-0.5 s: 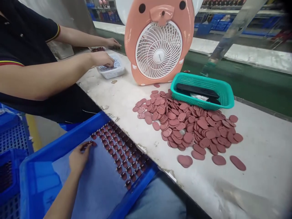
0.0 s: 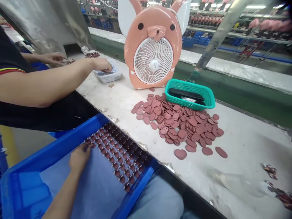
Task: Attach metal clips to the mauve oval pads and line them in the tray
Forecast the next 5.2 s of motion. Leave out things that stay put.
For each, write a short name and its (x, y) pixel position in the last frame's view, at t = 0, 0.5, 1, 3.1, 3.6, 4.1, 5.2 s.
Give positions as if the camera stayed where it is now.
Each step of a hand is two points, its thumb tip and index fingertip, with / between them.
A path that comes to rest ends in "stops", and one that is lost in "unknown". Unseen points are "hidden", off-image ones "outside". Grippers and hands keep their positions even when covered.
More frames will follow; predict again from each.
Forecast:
clear plastic glue bottle: (240, 184) (240, 184) (254, 189) hidden hidden hidden hidden
mauve oval pad: (182, 154) (182, 154) (182, 168) outside outside outside outside

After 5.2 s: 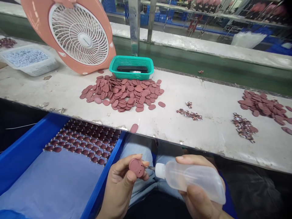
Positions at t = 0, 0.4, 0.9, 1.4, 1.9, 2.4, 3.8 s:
clear plastic glue bottle: (191, 178) (170, 121) (165, 119) stops
mauve oval pad: (136, 168) (137, 164) (138, 159) (139, 155) (155, 176) (154, 175) (149, 174)
small metal clip with mauve strap: hidden hidden hidden (195, 147) (167, 169) (160, 173) (153, 179)
right hand: (192, 190)/(184, 163) (167, 130)/(170, 112) (198, 114)/(196, 108) (200, 153)/(192, 146) (169, 173)/(162, 167) (163, 175)/(155, 170) (156, 181)/(145, 180)

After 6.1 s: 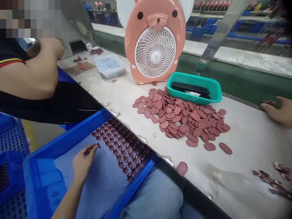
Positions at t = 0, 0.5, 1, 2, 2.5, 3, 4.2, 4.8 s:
clear plastic glue bottle: (237, 183) (237, 183) (237, 183) outside outside hidden hidden outside
mauve oval pad: (96, 146) (99, 143) (101, 144) (105, 148) stops
mauve oval pad: (182, 168) (182, 168) (182, 168) outside outside outside outside outside
small metal clip with mauve strap: (89, 150) (94, 144) (96, 145) (103, 146) stops
left hand: (98, 145)/(96, 146) (101, 140)/(98, 141) (107, 137)/(100, 129) outside outside outside outside outside/(184, 213)

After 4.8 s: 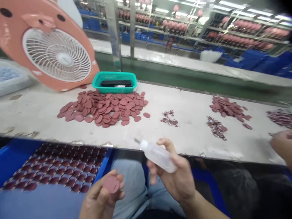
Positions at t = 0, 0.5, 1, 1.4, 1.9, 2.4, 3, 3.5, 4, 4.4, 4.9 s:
clear plastic glue bottle: (159, 156) (142, 131) stops
mauve oval pad: (111, 184) (112, 181) (114, 177) (125, 183) (129, 193) (129, 193) (128, 190) (128, 189) (127, 190) (127, 190) (124, 195)
small metal clip with mauve strap: hidden hidden (185, 141) (159, 173) (129, 193) (131, 195) (129, 196) (127, 196) (127, 198) (126, 199) (122, 204)
right hand: (170, 154)/(157, 146) (154, 130)/(152, 117) (188, 146)/(186, 139) (161, 171)/(149, 162) (133, 196)/(126, 191) (135, 196)/(126, 194) (135, 196)/(125, 196) (134, 194)/(125, 196) (133, 195)/(123, 197) (133, 195)/(123, 199) (129, 202)/(118, 207)

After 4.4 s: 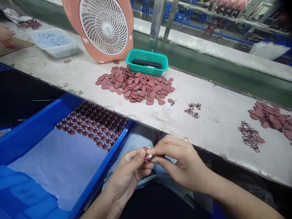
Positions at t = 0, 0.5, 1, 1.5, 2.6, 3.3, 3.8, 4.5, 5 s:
clear plastic glue bottle: (166, 112) (166, 112) (166, 112) (166, 112) (166, 112) (165, 112) (186, 130) (164, 138) (173, 148)
mauve oval pad: (146, 154) (144, 156) (141, 153) (134, 134) (70, 137) (76, 132) stops
mauve oval pad: (149, 103) (149, 103) (149, 103) (149, 103) (149, 103) (149, 103) (148, 126) (149, 156) (140, 148)
small metal clip with mauve strap: (149, 157) (147, 158) (142, 152) (130, 139) (66, 138) (72, 131) stops
left hand: (147, 149)/(149, 155) (144, 151)/(147, 157) (137, 146)/(142, 155) (120, 141)/(124, 142) (76, 134)/(72, 137) (133, 114)/(135, 106) (146, 130)/(153, 126) (148, 155)/(147, 151) (137, 146)/(140, 139)
right hand: (154, 157)/(147, 156) (152, 160)/(144, 159) (149, 158)/(142, 149) (139, 143)/(134, 138) (136, 154)/(133, 153) (161, 118)/(169, 108) (180, 133)/(175, 126) (154, 150)/(157, 133) unknown

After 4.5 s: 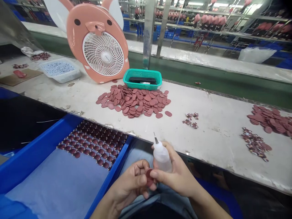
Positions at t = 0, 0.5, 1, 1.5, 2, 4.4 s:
clear plastic glue bottle: (162, 158) (171, 170) (187, 192) (190, 194) (192, 193) (164, 124)
mauve oval pad: (150, 177) (139, 169) (140, 171) (140, 172) (140, 172) (135, 167)
left hand: (147, 177)/(147, 171) (136, 169)/(139, 159) (140, 174)/(141, 162) (140, 174)/(141, 162) (139, 174)/(140, 162) (133, 167)/(139, 159)

